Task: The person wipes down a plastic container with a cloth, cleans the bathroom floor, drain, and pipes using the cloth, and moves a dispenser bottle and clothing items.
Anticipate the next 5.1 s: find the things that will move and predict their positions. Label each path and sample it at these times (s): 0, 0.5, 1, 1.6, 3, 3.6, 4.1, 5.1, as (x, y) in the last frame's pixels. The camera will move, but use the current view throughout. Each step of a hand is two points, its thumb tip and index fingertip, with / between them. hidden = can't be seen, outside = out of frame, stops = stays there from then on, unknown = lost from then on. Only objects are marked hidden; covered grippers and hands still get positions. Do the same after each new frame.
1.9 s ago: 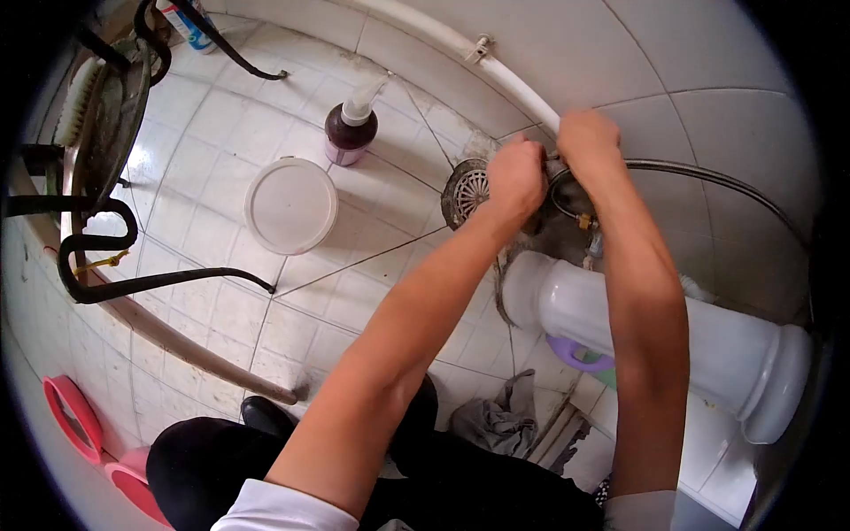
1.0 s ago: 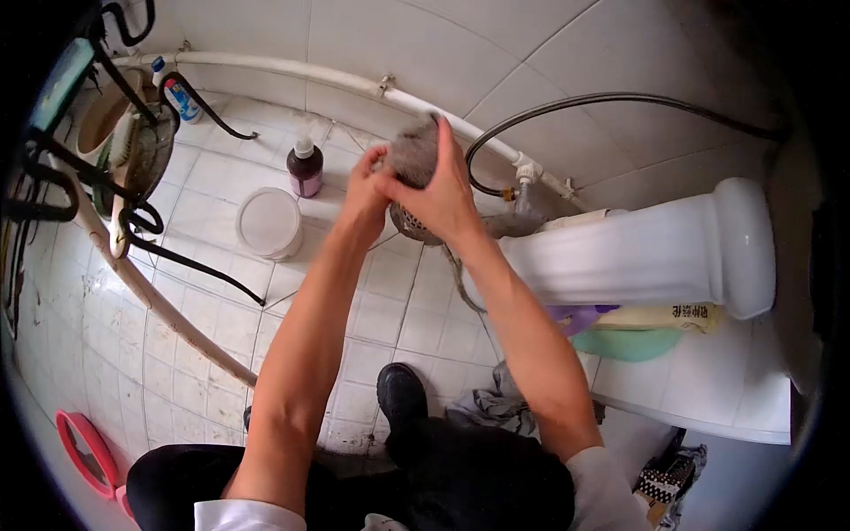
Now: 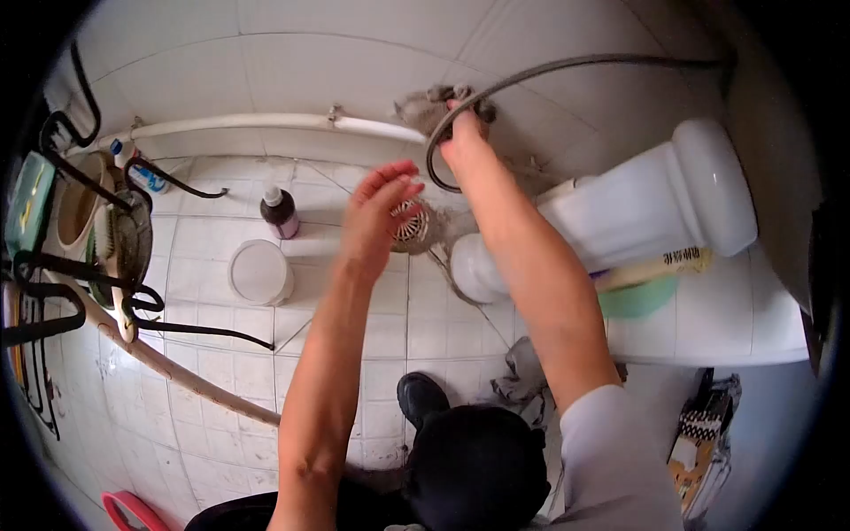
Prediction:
grey-brown cleaning cloth: (441, 110) (520, 130) (560, 77) (577, 97) (266, 107) (200, 148) (251, 138) (254, 159)
brown pump bottle with purple label: (279, 211) (279, 211) (279, 211) (279, 211) (279, 211) (279, 211) (298, 191) (207, 197)
left hand: (403, 174)/(408, 162) (376, 163)/(386, 146) (397, 185)/(404, 173) (401, 165)/(410, 149) (379, 196)/(382, 189) (258, 206)/(229, 194) (303, 209)/(286, 179) (226, 199)/(199, 180)
right hand: (454, 101)/(468, 105) (557, 102)/(566, 108) (584, 85)/(606, 91) (596, 102)/(618, 111) (307, 112)/(284, 83) (194, 125)/(189, 120) (251, 126)/(240, 110) (243, 196)/(221, 191)

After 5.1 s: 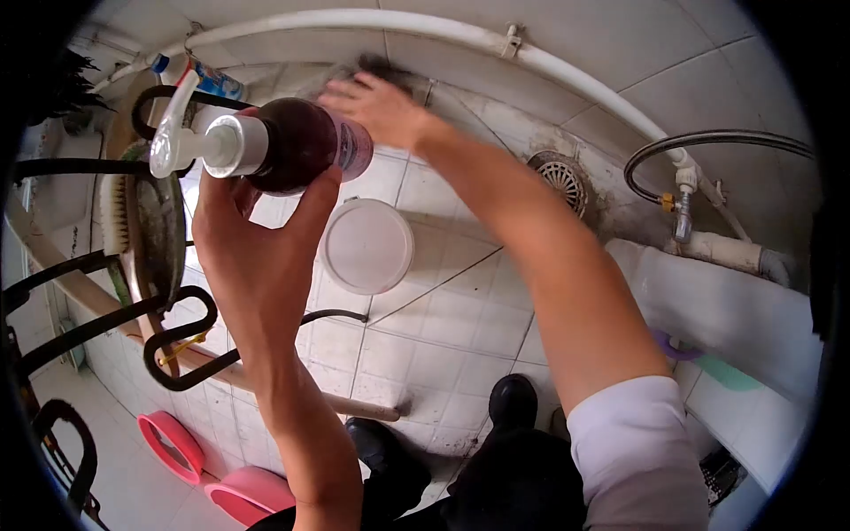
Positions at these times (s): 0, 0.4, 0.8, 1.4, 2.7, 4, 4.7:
grey-brown cleaning cloth: (372, 74) (462, 109) (534, 142) (392, 87) (554, 162) (484, 283) (573, 174)
brown pump bottle with purple label: (292, 145) (317, 111) (337, 96) (290, 134) (376, 90) (457, 116) (457, 116)
left hand: (329, 166)/(271, 122) (366, 145)/(306, 88) (394, 139)/(321, 73) (342, 157)/(268, 111) (409, 111)/(368, 74) (452, 145)/(404, 113) (521, 181)/(503, 154)
right hand: (352, 121)/(320, 112) (473, 119)/(471, 110) (533, 167)/(559, 140) (383, 111)/(387, 94) (559, 176)/(576, 157) (499, 296)/(486, 280) (594, 192)/(598, 163)

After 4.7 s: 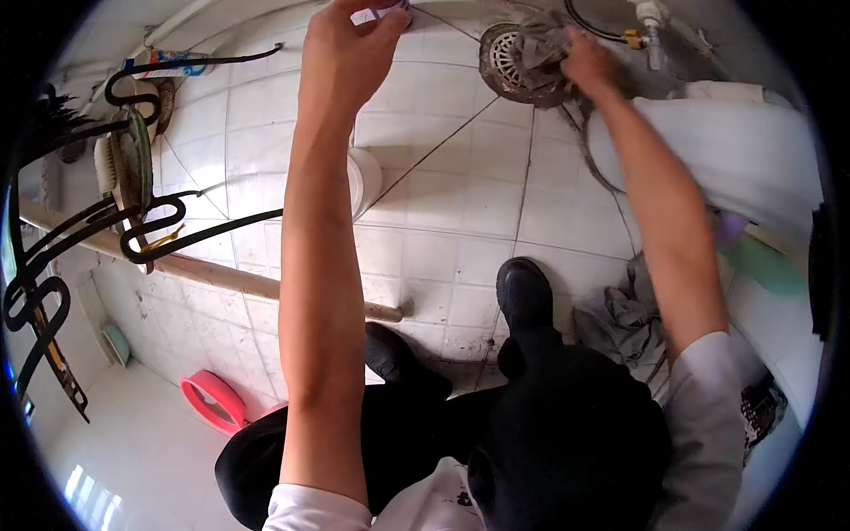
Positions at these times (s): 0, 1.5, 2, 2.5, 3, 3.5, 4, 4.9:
grey-brown cleaning cloth: (543, 45) (491, 33) (477, 34) (496, 180) (513, 84) (522, 148) (526, 34) (533, 26)
left hand: (406, 16)/(392, 5) (461, 30)/(453, 17) (455, 41)/(461, 9) (487, 173)/(490, 157) (500, 126)/(516, 79) (483, 156)/(478, 134) (471, 62)/(462, 23) (520, 56)/(521, 23)
right hand: (571, 59)/(567, 30) (526, 31)/outside (492, 22)/outside (520, 178)/(520, 166) (579, 103)/(571, 71) (561, 179)/(547, 160) (603, 73)/(604, 54) (596, 53)/(604, 48)

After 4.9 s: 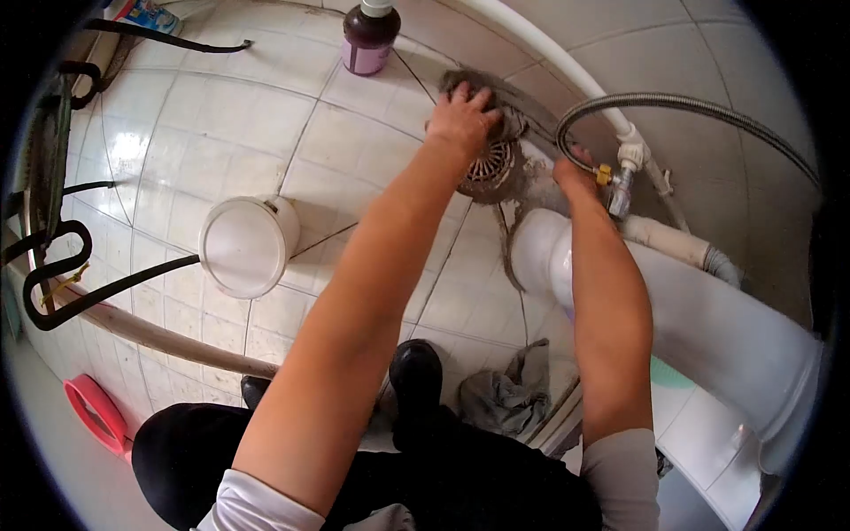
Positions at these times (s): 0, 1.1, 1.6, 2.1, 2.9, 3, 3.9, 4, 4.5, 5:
grey-brown cleaning cloth: (505, 117) (436, 278) (368, 118) (382, 200) (413, 167) (417, 165) (381, 92) (379, 94) (364, 145) (418, 264)
left hand: (480, 147)/(496, 112) (385, 274)/(387, 259) (349, 153)/(351, 115) (378, 216)/(382, 179) (368, 170)/(366, 146) (359, 164)/(358, 141) (355, 131)/(359, 97) (356, 125)/(358, 93) (375, 158)/(377, 135) (390, 261)/(387, 239)
right hand: (552, 158)/(561, 154) (477, 298)/(486, 283) (427, 154)/(421, 107) (464, 290)/(445, 270) (485, 199)/(502, 173) (498, 195)/(517, 171) (423, 85)/(437, 64) (420, 72)/(423, 50) (422, 156)/(416, 129) (459, 284)/(465, 265)

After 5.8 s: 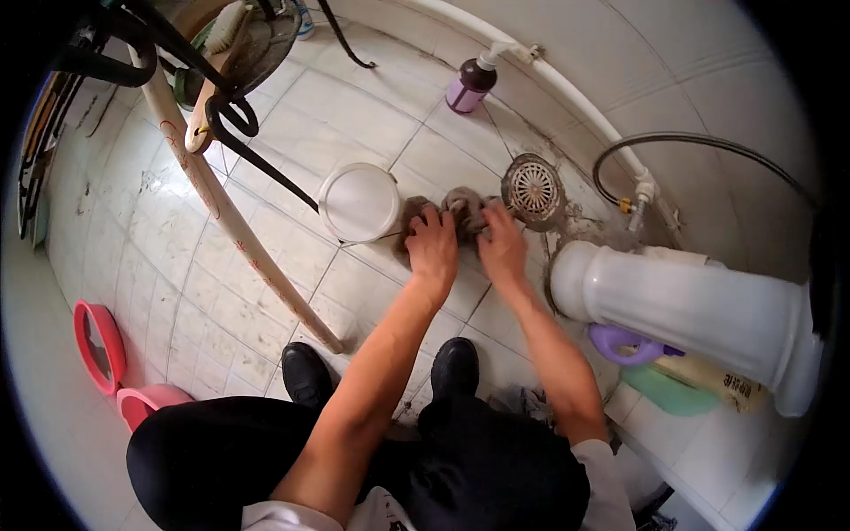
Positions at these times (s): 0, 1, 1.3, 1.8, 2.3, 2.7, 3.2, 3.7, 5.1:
grey-brown cleaning cloth: (453, 218) (456, 246) (456, 265) (527, 210) (429, 283) (508, 275) (507, 273) (488, 256) (432, 143)
brown pump bottle with purple label: (471, 84) (471, 84) (471, 84) (471, 84) (471, 84) (471, 84) (473, 80) (430, 76) (380, 127)
white lidded plastic tub: (360, 202) (360, 202) (360, 202) (367, 202) (439, 154) (527, 122) stops
left hand: (444, 235)/(441, 221) (445, 286)/(447, 269) (423, 233)/(433, 162) (372, 236)/(380, 153) (444, 196)/(453, 115) (531, 143)/(542, 95) (482, 92)/(461, 63) (466, 92)/(433, 63) (442, 161)/(401, 114)
right hand: (480, 237)/(486, 211) (471, 266)/(499, 237) (433, 277)/(454, 252) (528, 219)/(548, 205) (419, 321)/(419, 295) (507, 293)/(522, 270) (497, 293)/(516, 267) (489, 273)/(508, 248) (415, 149)/(417, 124)

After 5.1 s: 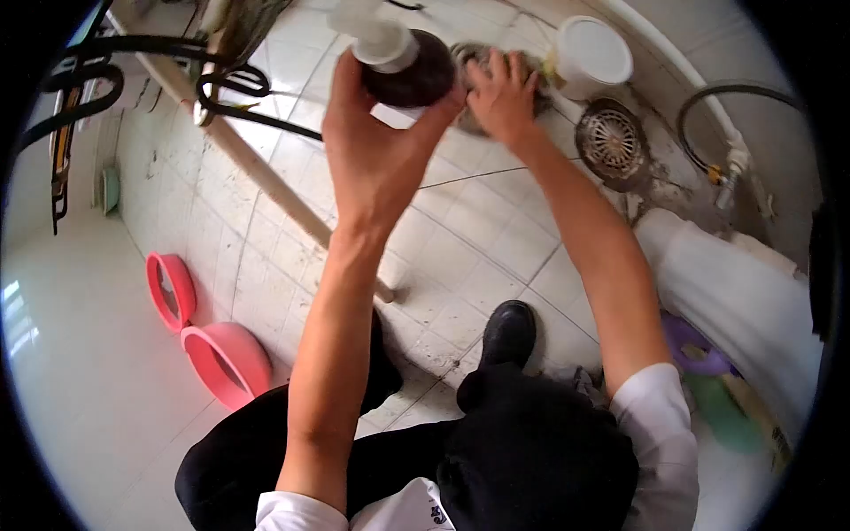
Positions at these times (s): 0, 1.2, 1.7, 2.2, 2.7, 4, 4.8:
grey-brown cleaning cloth: (491, 82) (488, 28) (457, 2) (463, 7) (479, 15) (442, 159) (439, 221)
brown pump bottle with purple label: (405, 66) (374, 18) (396, 86) (420, 63) (427, 100) (398, 24) (479, 31)
left hand: (458, 95)/(401, 48) (420, 22)/outside (430, 89)/(369, 45) (464, 70)/(397, 25) (458, 110)/(404, 57) (438, 35)/(385, 2) (523, 51)/(484, 14)
right hand: (473, 90)/(472, 62) (481, 50)/(498, 18) (446, 15)/outside (460, 18)/outside (482, 23)/(486, 2) (444, 181)/(428, 163) (446, 252)/(435, 234)

